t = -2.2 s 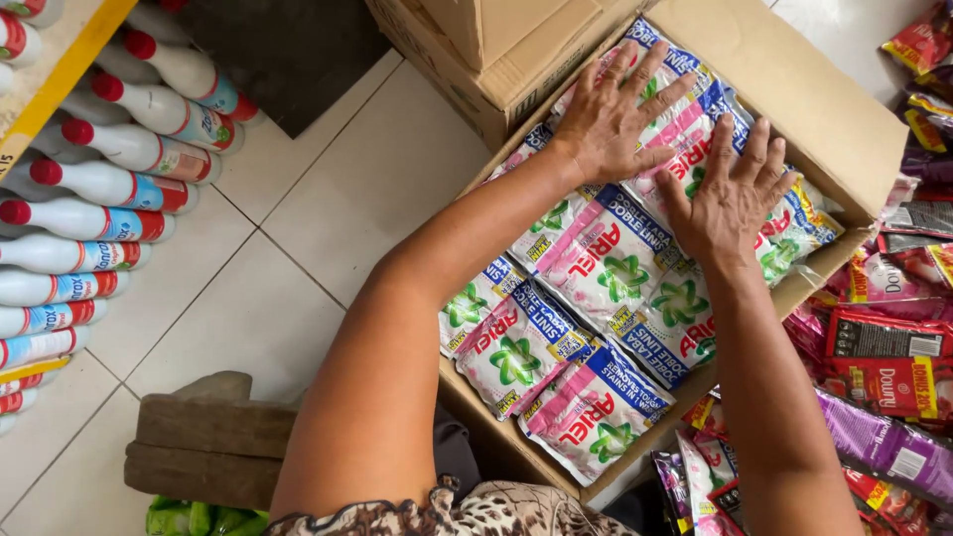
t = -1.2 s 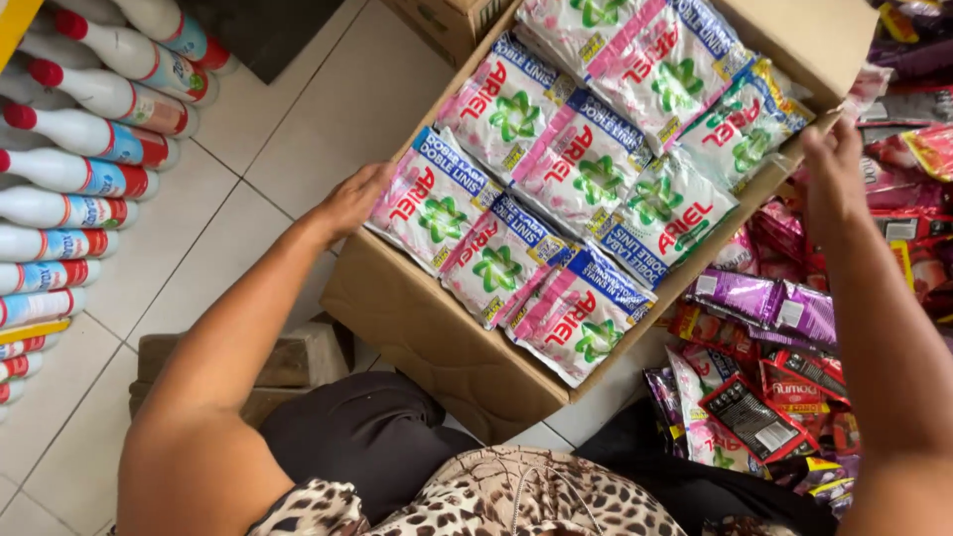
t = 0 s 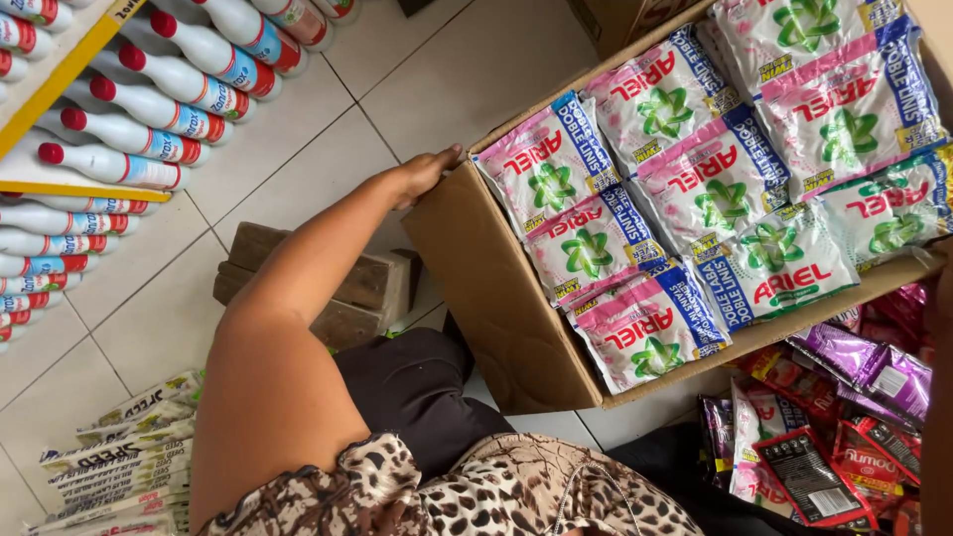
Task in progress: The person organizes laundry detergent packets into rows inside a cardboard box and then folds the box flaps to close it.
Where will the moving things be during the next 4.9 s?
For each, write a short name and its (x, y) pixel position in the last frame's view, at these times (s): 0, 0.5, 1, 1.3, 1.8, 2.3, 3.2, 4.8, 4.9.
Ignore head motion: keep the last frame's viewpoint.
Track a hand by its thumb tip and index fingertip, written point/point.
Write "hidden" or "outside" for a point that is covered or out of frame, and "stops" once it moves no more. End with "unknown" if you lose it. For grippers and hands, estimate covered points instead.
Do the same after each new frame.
cardboard box of Ariel detergent packets marked ZACK: (707, 201) (738, 197) (748, 180) (759, 182) (752, 186) (741, 205) (735, 232) (698, 233) (694, 236)
left hand: (458, 150)/(466, 174) (428, 212)/(427, 206) (526, 94)/(543, 52) (618, 137)/(608, 45) (614, 150)/(576, 61) (590, 186)/(561, 96) (669, 204)/(660, 166) (612, 383)/(639, 367) (625, 371)/(645, 360)

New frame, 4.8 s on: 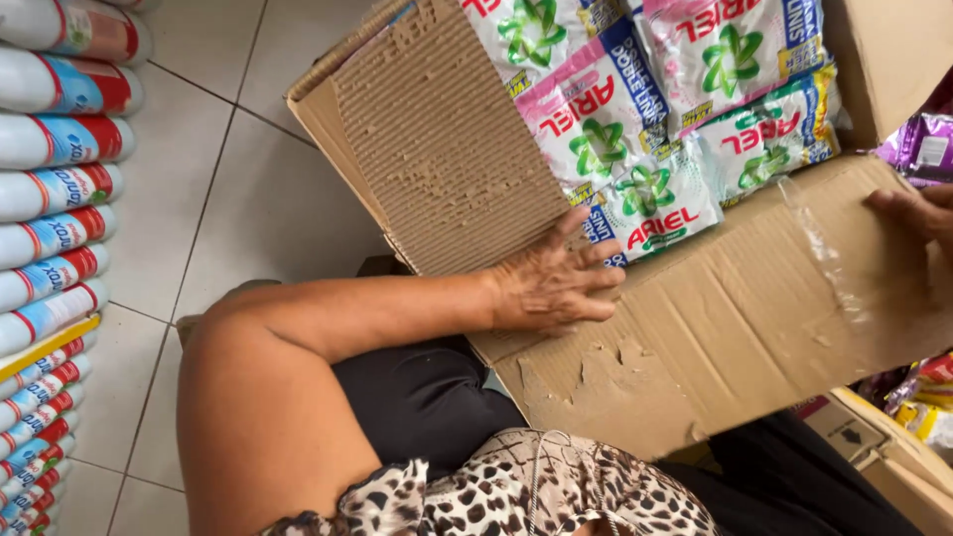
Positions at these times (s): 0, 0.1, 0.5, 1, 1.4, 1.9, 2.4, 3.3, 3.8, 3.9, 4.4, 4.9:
cardboard box of Ariel detergent packets marked ZACK: (603, 149) (601, 152) (591, 159) (615, 139) (567, 116) (546, 118) (522, 124) (544, 158) (576, 175) (597, 183) (628, 195) (635, 182)
left hand: (572, 336)/(593, 311) (582, 317)/(596, 300) (599, 273)/(624, 275) (565, 225)/(578, 167) (319, 54)/(304, 66) (311, 75)/(287, 60) (302, 134)/(284, 126) (280, 121)/(289, 123) (327, 109)/(321, 99) (347, 91)/(334, 74) (383, 92)/(322, 39) (379, 132)/(302, 58)

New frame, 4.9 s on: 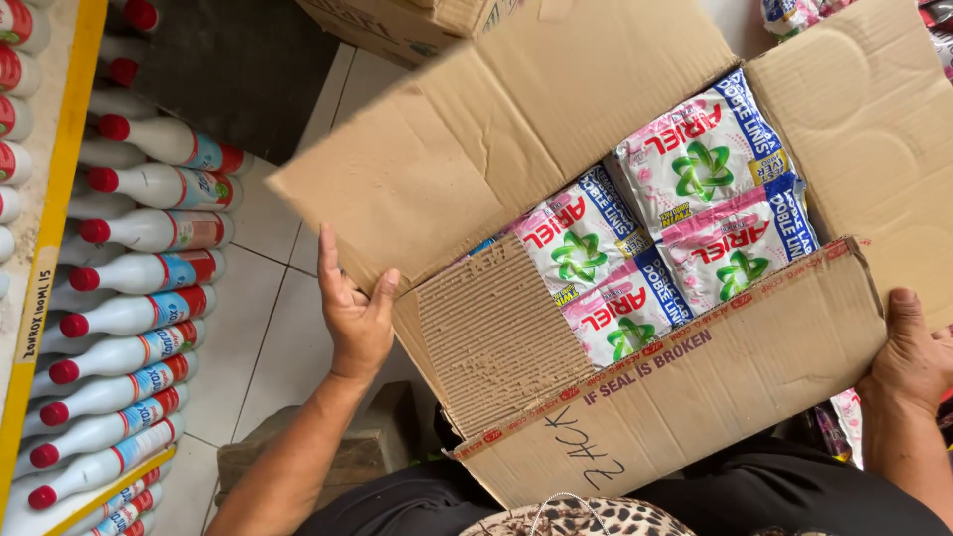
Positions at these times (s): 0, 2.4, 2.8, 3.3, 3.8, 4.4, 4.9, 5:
cardboard box of Ariel detergent packets marked ZACK: (633, 283) (627, 327) (623, 322) (633, 319) (602, 321) (546, 310) (423, 325) (426, 325)
left hand: (392, 276)/(323, 231) (636, 379)/(675, 349) (638, 352)/(637, 337) (706, 188)/(658, 110) (417, 309)/(347, 254) (388, 428)/(384, 376) (378, 525)/(399, 479) (382, 515)/(401, 469)
right hand: (899, 293)/(919, 284) (876, 308)/(884, 219) (693, 332)/(713, 266) (745, 316)/(785, 240) (782, 277)/(781, 255) (697, 260)/(711, 220) (510, 216)/(513, 141) (512, 208)/(505, 127)

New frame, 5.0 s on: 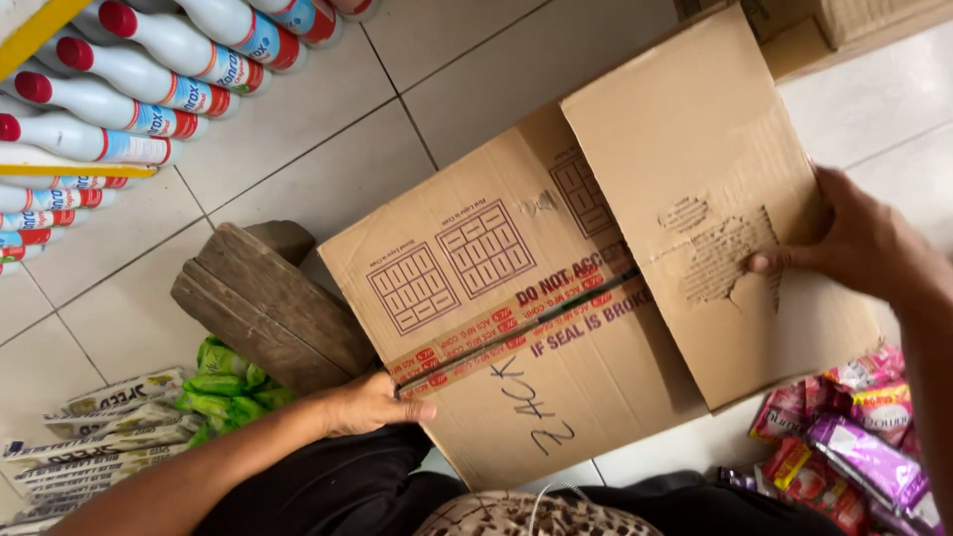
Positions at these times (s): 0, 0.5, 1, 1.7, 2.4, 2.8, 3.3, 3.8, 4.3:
cardboard box of Ariel detergent packets marked ZACK: (584, 290) (590, 282) (582, 263) (594, 222) (611, 228) (578, 189) (536, 139) (542, 131) (567, 134)
left hand: (430, 414)/(451, 381) (442, 388)/(453, 356) (432, 372)/(436, 348) (406, 222)/(343, 193) (374, 169)/(346, 144) (320, 137)/(293, 116) (281, 77)/(255, 58) (272, 64)/(245, 44) (334, 73)/(325, 34)
right hand: (756, 261)/(808, 183) (806, 316)/(804, 301) (818, 301)/(791, 280) (810, 295)/(770, 266) (845, 315)/(805, 254) (815, 289)/(772, 231) (786, 225)/(744, 172) (781, 219)/(777, 189) (778, 200)/(777, 206)

